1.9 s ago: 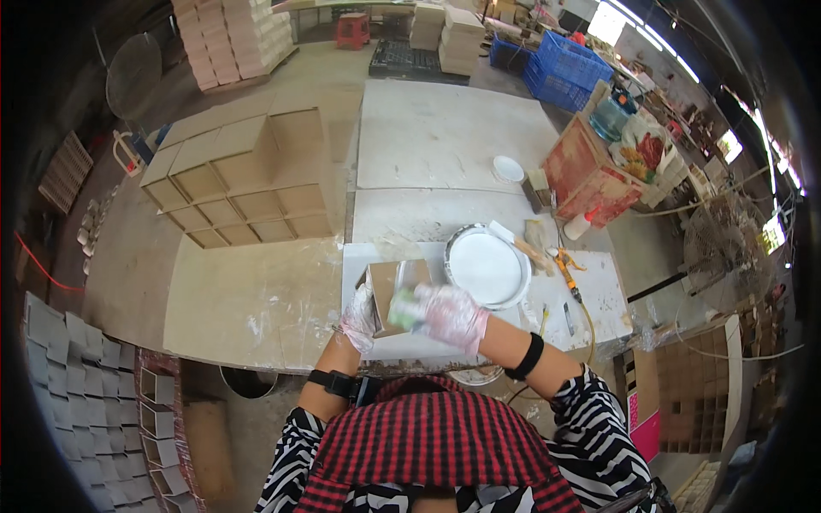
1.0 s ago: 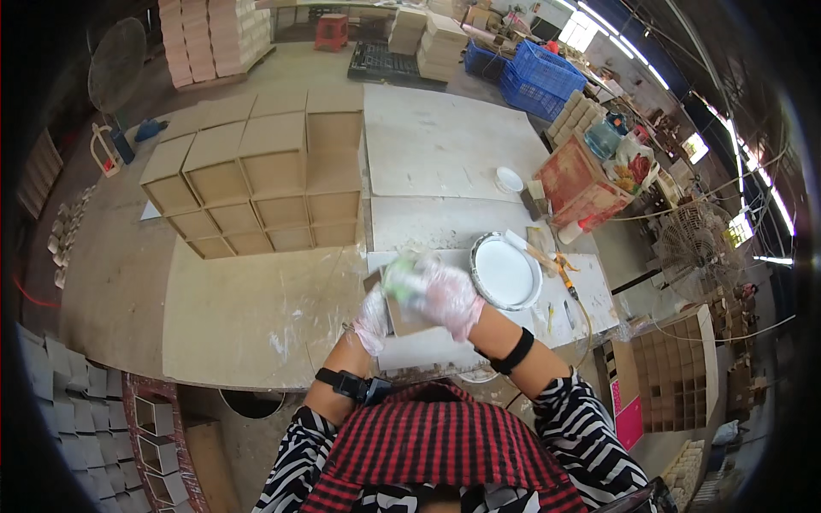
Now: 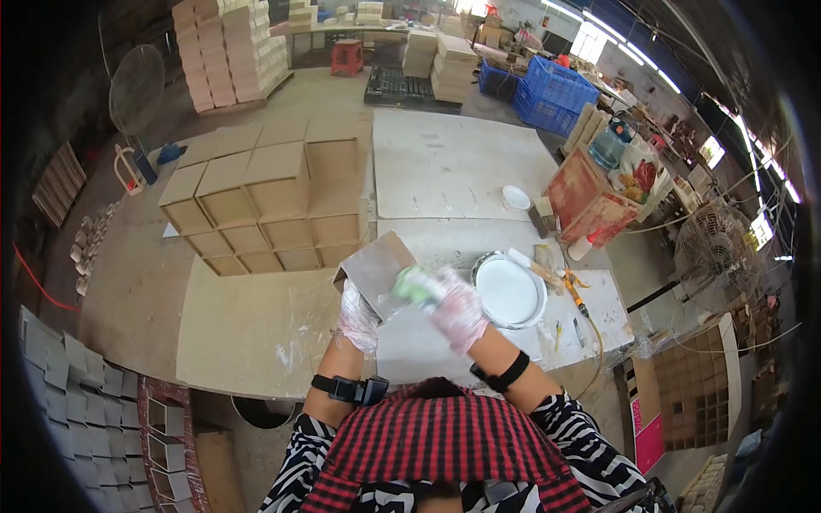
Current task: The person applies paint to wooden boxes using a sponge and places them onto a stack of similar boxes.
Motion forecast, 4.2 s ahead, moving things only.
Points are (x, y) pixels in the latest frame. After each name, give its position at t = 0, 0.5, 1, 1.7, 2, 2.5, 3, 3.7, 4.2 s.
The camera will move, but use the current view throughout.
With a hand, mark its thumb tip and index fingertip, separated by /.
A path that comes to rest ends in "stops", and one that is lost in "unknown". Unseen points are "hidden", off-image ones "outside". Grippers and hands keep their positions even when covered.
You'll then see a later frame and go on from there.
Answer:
small open wooden box: (381, 276) (404, 274) (414, 296) (420, 292) (418, 289) (418, 294) (421, 294) (396, 272) (400, 265)
green sponge: (416, 286) (440, 288) (438, 275) (395, 311) (408, 318) (398, 325) (446, 244) (435, 262) (420, 280)
left hand: (361, 261)/(384, 253) (382, 259)/(402, 252) (405, 277)/(422, 271) (406, 281)/(425, 278) (400, 269)/(429, 272) (407, 277)/(424, 276) (401, 276)/(420, 272) (388, 267)/(404, 259) (372, 259)/(402, 248)
right hand: (419, 300)/(409, 279) (444, 308)/(434, 282) (445, 285)/(433, 269) (415, 299)/(404, 293) (419, 296)/(407, 282) (421, 321)/(391, 307) (444, 237)/(443, 223) (433, 276)/(423, 257) (422, 299)/(411, 278)

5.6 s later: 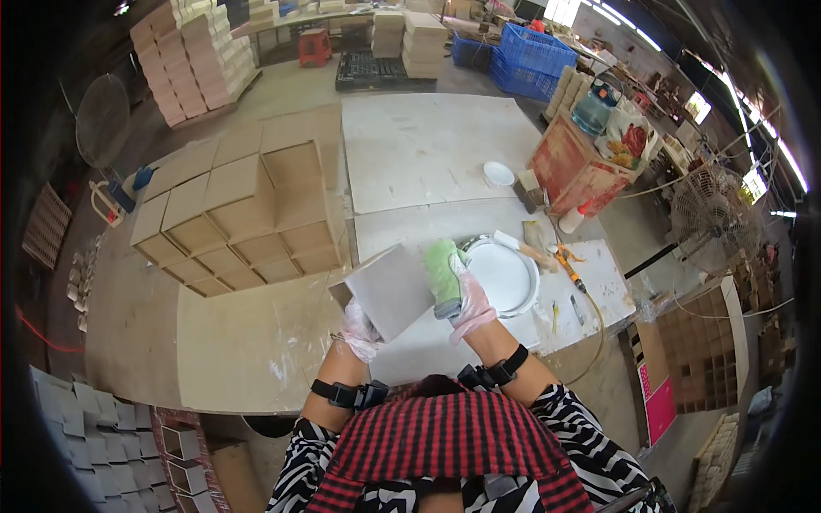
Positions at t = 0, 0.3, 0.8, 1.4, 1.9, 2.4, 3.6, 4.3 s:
small open wooden box: (386, 291) (382, 290) (372, 280) (367, 278) (366, 278) (370, 272) (387, 278) (394, 289)
green sponge: (444, 273) (445, 260) (391, 280) (408, 271) (404, 261) (375, 294) (371, 301) (412, 270)
left hand: (368, 276)/(390, 269) (341, 270)/(372, 257) (329, 267)/(366, 248) (322, 265)/(362, 246) (317, 266)/(355, 243) (320, 266)/(356, 243) (338, 264)/(379, 249) (361, 262)/(387, 260)
right hand: (455, 256)/(441, 250) (440, 254)/(445, 236) (390, 297)/(379, 272) (398, 293)/(394, 273) (399, 276)/(392, 258) (389, 293)/(379, 274) (397, 299)/(364, 300) (411, 273)/(401, 253)

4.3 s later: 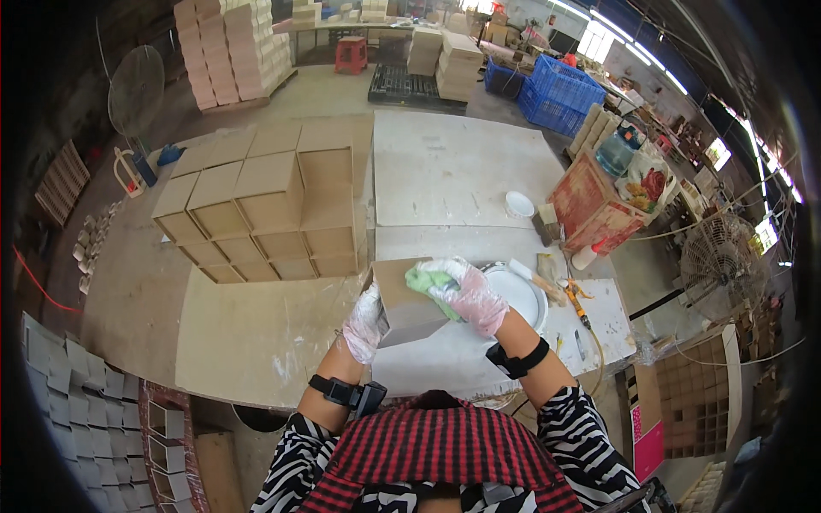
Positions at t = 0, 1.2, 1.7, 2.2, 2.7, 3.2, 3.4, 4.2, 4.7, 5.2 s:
small open wooden box: (409, 301) (415, 324) (409, 308) (415, 318) (422, 318) (425, 322) (420, 321) (418, 307) (404, 292) (391, 285)
green sponge: (431, 285) (434, 280) (434, 319) (425, 279) (417, 273) (410, 296) (402, 316) (454, 281) (447, 296) (408, 319)
left hand: (381, 271)/(406, 273) (407, 299)/(420, 294) (412, 293)/(425, 285) (401, 297)/(418, 298) (406, 297)/(424, 299) (411, 298)/(429, 299) (412, 302)/(428, 302) (394, 291)/(415, 284) (369, 274)/(406, 264) (356, 275)/(389, 263)
right hand: (430, 288)/(423, 267) (432, 282)/(430, 265) (433, 329)/(422, 318) (421, 298)/(413, 284) (420, 298)/(402, 283) (414, 311)/(397, 297) (414, 320)/(398, 304) (451, 281)/(451, 262) (439, 310)/(437, 287) (417, 332)/(411, 306)

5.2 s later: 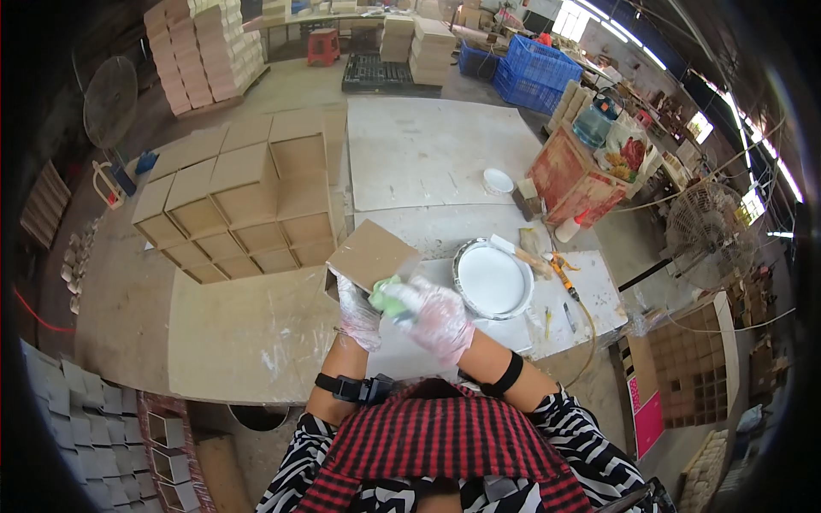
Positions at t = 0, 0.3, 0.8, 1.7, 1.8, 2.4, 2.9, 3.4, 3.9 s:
small open wooden box: (372, 267) (370, 266) (380, 264) (409, 291) (411, 289) (407, 297) (411, 303) (398, 289) (396, 292)
green sponge: (391, 299) (388, 306) (442, 250) (394, 245) (397, 287) (396, 294) (395, 237) (399, 301) (418, 273)
left hand: (337, 259)/(369, 245) (335, 258)/(366, 244) (337, 256)/(370, 243) (386, 266)/(405, 266) (392, 264)/(413, 264) (397, 269)/(415, 272) (394, 277)/(412, 279) (381, 272)/(403, 274) (380, 271)/(400, 268)
right hand: (401, 312)/(393, 285) (400, 311)/(388, 292) (437, 259)/(438, 244) (392, 251)/(386, 242) (403, 300)/(389, 286) (408, 291)/(385, 280) (398, 251)/(387, 239) (403, 301)/(384, 294) (420, 280)/(414, 269)

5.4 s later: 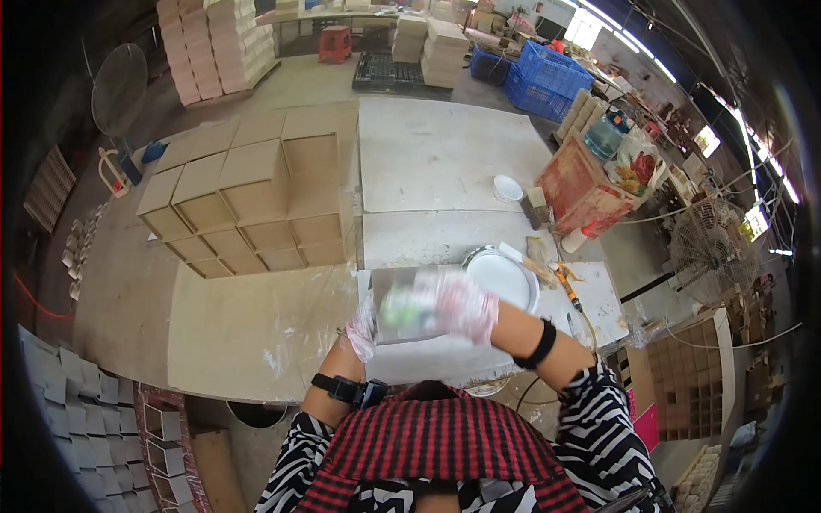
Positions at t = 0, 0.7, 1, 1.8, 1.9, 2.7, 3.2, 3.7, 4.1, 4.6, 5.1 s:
small open wooden box: (408, 303) (407, 296) (397, 283) (385, 269) (382, 270) (394, 278) (393, 285) (408, 290) (412, 293) (413, 300) (408, 302)
green sponge: (404, 310) (444, 251) (451, 257) (407, 293) (390, 307) (425, 293) (434, 305) (426, 256) (401, 275) (394, 328) (392, 294)
left hand: (398, 279)/(419, 283) (387, 283)/(406, 276) (380, 277)/(398, 264) (353, 263)/(381, 251) (350, 265)/(377, 252) (381, 267)/(399, 260) (385, 267)/(400, 260) (393, 271)/(407, 260) (407, 267)/(418, 263) (400, 273)/(419, 270) (399, 278)/(416, 274)
right hand: (417, 313)/(388, 297) (445, 236)/(444, 226) (447, 249)/(449, 232) (408, 304)/(396, 288) (403, 313)/(390, 294) (430, 305)/(417, 289) (436, 307)/(421, 297) (428, 275)/(415, 264) (412, 303)/(392, 288) (400, 328)/(379, 314) (398, 310)/(377, 297)

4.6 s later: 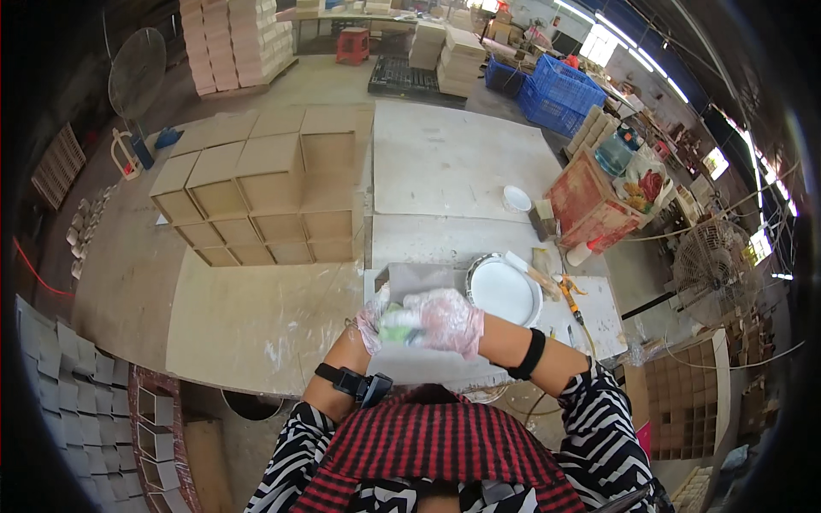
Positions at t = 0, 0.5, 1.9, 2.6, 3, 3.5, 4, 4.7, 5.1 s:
small open wooden box: (418, 301) (414, 302) (379, 282) (367, 281) (320, 275) (267, 299) (215, 411) (173, 473) outside
green sponge: (399, 326) (399, 293) (460, 299) (463, 274) (442, 291) (415, 317) (394, 362) (288, 378) (196, 413)
left hand: (408, 273)/(426, 271) (406, 278)/(423, 275) (349, 260)/(376, 254) (363, 272)/(385, 264) (295, 289)/(310, 262) (242, 297)/(260, 269) (184, 414)/(193, 378) (149, 470)/(157, 446) outside
right hand: (405, 327)/(385, 311) (404, 309)/(384, 294) (454, 302)/(451, 280) (468, 264)/(468, 246) (447, 279)/(442, 265) (417, 302)/(413, 286) (395, 348)/(387, 340) (278, 370)/(280, 355) (184, 404)/(183, 394)

